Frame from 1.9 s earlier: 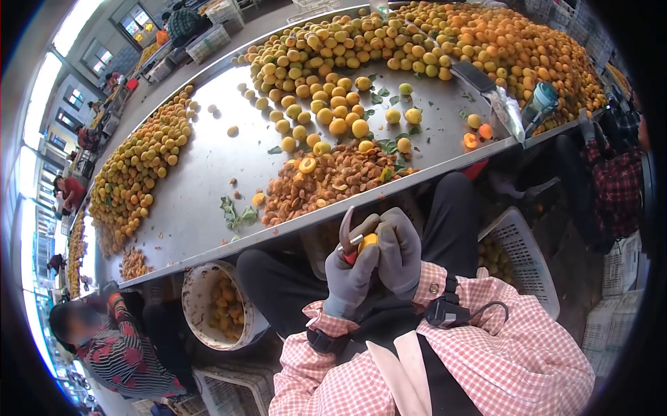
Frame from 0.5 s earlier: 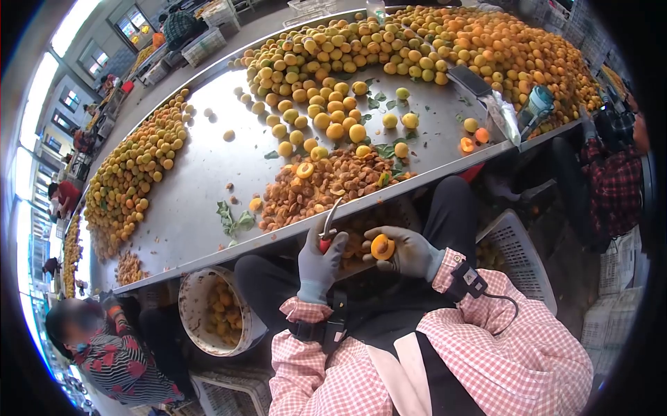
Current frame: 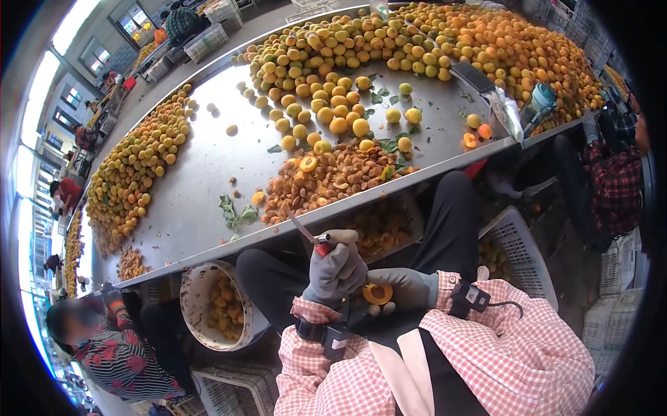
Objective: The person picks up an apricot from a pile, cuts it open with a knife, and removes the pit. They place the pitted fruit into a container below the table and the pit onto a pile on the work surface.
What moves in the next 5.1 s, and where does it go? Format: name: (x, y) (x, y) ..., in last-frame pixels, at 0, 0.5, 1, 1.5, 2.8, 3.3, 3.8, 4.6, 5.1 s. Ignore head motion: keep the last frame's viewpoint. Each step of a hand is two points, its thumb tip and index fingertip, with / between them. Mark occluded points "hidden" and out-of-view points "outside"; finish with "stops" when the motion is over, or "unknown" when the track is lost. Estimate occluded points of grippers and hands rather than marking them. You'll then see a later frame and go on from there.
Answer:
red-handled curved knife: (314, 240) (303, 235) (329, 240) (329, 238) (304, 234) (309, 256) (313, 241) (329, 231) (325, 220)
orange apricot: (377, 293) (385, 266) (382, 282) hidden (383, 276) (384, 277) (385, 277) (375, 276) (371, 268)
left hand: (342, 247)/(356, 231) (313, 237)/(321, 224) (358, 238)/(358, 228) (354, 230)/(351, 214) (311, 231)/(340, 224) (323, 257)/(348, 252) (319, 248)/(350, 253) (342, 230)/(359, 236) (337, 220)/(356, 217)
right hand: (370, 276)/(352, 290) (377, 262)/(368, 261) (376, 293)/(364, 278) (373, 314)/(366, 303) (370, 293)/(367, 273) (371, 295)/(367, 270) (369, 290)/(365, 268) (366, 295)/(364, 268) (359, 277)/(360, 257)

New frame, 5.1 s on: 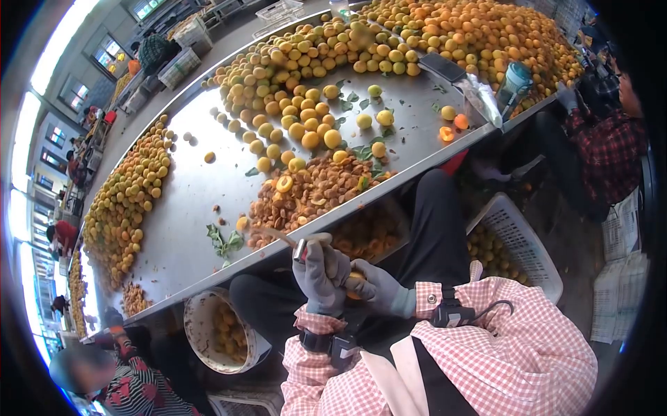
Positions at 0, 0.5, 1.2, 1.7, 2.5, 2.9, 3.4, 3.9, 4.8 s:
red-handled curved knife: (297, 246) (285, 256) (262, 270) (266, 265) (317, 256) (321, 251) (349, 260) (355, 276) (352, 259)
yellow-orange apricot: (307, 115) (307, 115) (307, 115) (307, 115) (303, 113) (295, 124) (366, 241) (387, 272) (389, 263)
left hand: (308, 245)/(327, 239) (294, 257)/(315, 252) (267, 270)/(285, 264) (272, 264)/(288, 260) (329, 252)/(334, 251) (334, 249)/(338, 247) (358, 266)/(344, 251) (357, 274)/(354, 261) (363, 280)/(357, 259)
right hand: (343, 293)/(342, 274) (340, 307)/(336, 281) (359, 227)/(357, 238) (331, 225)/(328, 231) (299, 119)/(305, 108) (297, 128)/(295, 117) (347, 251)/(342, 239) (377, 294)/(370, 264) (378, 286)/(374, 251)

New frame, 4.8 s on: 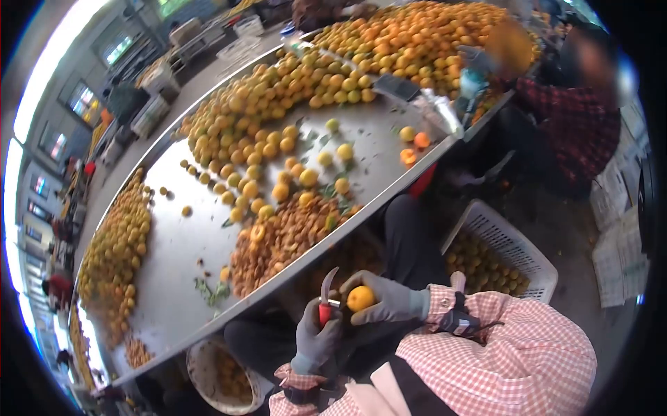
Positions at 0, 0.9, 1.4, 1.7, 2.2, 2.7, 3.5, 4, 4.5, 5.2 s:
red-handled curved knife: (326, 300) (349, 325) (338, 318) (337, 303) (329, 296) (326, 290) (266, 298) (328, 321) (323, 326) (328, 311)
yellow-orange apricot: (361, 300) (355, 321) (357, 320) (362, 317) (364, 311) (363, 297) (374, 246) (347, 298) (327, 309) (325, 302)
left hand: (340, 317)/(331, 299) (355, 340)/(345, 325) (360, 333)/(354, 315) (368, 339)/(340, 299) (351, 320)/(331, 298) (352, 315)/(341, 297) (294, 302)/(286, 292) (335, 324)/(324, 310) (328, 331)/(319, 319) (336, 321)/(320, 304)
right hand: (352, 322)/(345, 290) (354, 341)/(348, 319) (346, 334)/(347, 315) (348, 329)/(347, 311) (345, 325)/(349, 299) (345, 320)/(353, 300) (363, 247)/(353, 231) (352, 320)/(336, 288) (335, 325)/(326, 298) (324, 308)/(326, 283)

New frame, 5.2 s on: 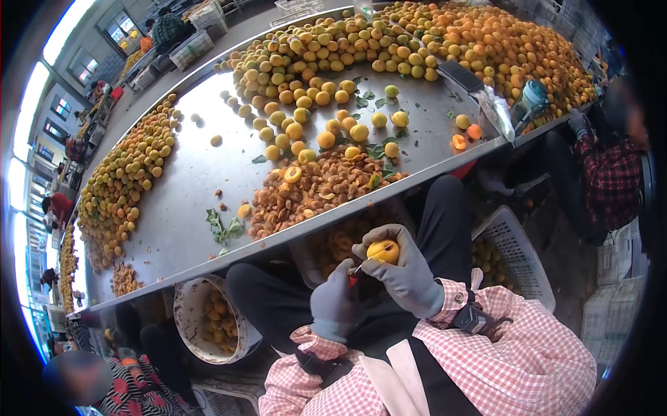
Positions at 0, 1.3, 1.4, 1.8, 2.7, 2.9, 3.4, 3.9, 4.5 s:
red-handled curved knife: (355, 271) (367, 257) (369, 254) (366, 251) (337, 261) (341, 264) (350, 278) (332, 279) (332, 284)
yellow-orange apricot: (382, 253) (386, 237) (384, 236) (382, 235) (383, 230) (386, 243) (378, 254) (336, 277) (335, 289)
left hand: (361, 284)/(350, 261) (375, 276)/(366, 262) (378, 274)/(369, 258) (371, 268)/(361, 255) (357, 277)/(355, 267) (357, 280)/(353, 266) (349, 287)/(343, 256) (328, 293)/(321, 274) (337, 306)/(326, 289)
right hand: (366, 263)/(373, 238) (389, 243)/(377, 221) (387, 242)/(375, 216) (382, 243)/(369, 224) (390, 245)/(380, 210) (382, 253)/(372, 225) (359, 280)/(364, 241) (333, 295)/(322, 264) (326, 303)/(324, 283)

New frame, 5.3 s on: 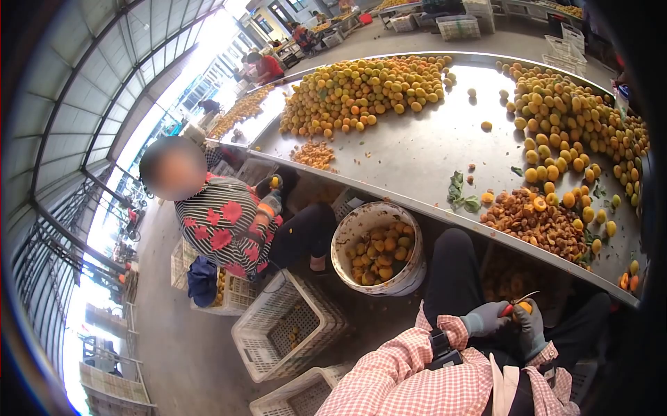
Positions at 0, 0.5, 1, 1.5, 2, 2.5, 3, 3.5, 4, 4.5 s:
red-handled curved knife: (514, 304) (517, 303) (517, 304) (514, 302) (500, 296) (504, 300) (507, 294) (523, 292) (534, 318) (524, 326)
yellow-orange apricot: (523, 309) (526, 307) (527, 306) (521, 303) (505, 297) (511, 302) (516, 292) (552, 299) (568, 307) (568, 318)
left hand: (509, 320)/(508, 315) (511, 319)/(508, 312) (513, 317)/(510, 310) (508, 314)/(506, 307) (497, 310)/(497, 305) (499, 314)/(498, 309) (498, 303)/(501, 304) (522, 305)/(524, 294) (529, 334)/(534, 318) (522, 338)/(529, 326)
right hand: (517, 307)/(519, 304) (521, 307)/(520, 304) (521, 304)/(521, 303) (514, 302)/(514, 303) (498, 296)/(499, 298) (504, 300)/(504, 302) (504, 294)/(510, 286) (545, 301)/(545, 285) (563, 314)/(564, 293) (556, 330)/(562, 308)

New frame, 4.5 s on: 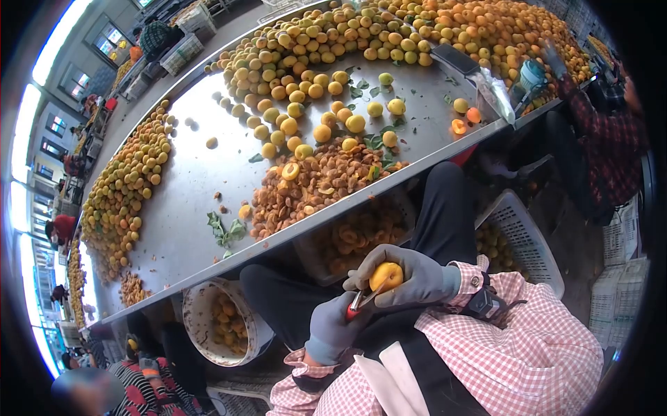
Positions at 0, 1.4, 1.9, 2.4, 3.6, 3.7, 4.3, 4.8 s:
red-handled curved knife: (360, 302) (362, 305) (359, 285) (358, 268) (318, 263) (329, 257) (374, 265) (359, 276)
yellow-orange apricot: (386, 278) (381, 286) (373, 270) (366, 252) (372, 239) (372, 245) (379, 270) (379, 269)
left hand: (370, 311)/(365, 297) (372, 312)/(368, 304) (376, 297)/(372, 286) (375, 281)/(376, 271) (347, 271)/(341, 269) (357, 267)/(346, 258) (389, 284)/(365, 243) (390, 279)/(374, 238)
right hand: (378, 305)/(365, 277) (376, 312)/(364, 286) (366, 295)/(357, 260) (362, 273)/(349, 246) (379, 218)/(362, 232) (376, 227)/(362, 240) (366, 241)/(357, 251) (377, 240)/(371, 245)

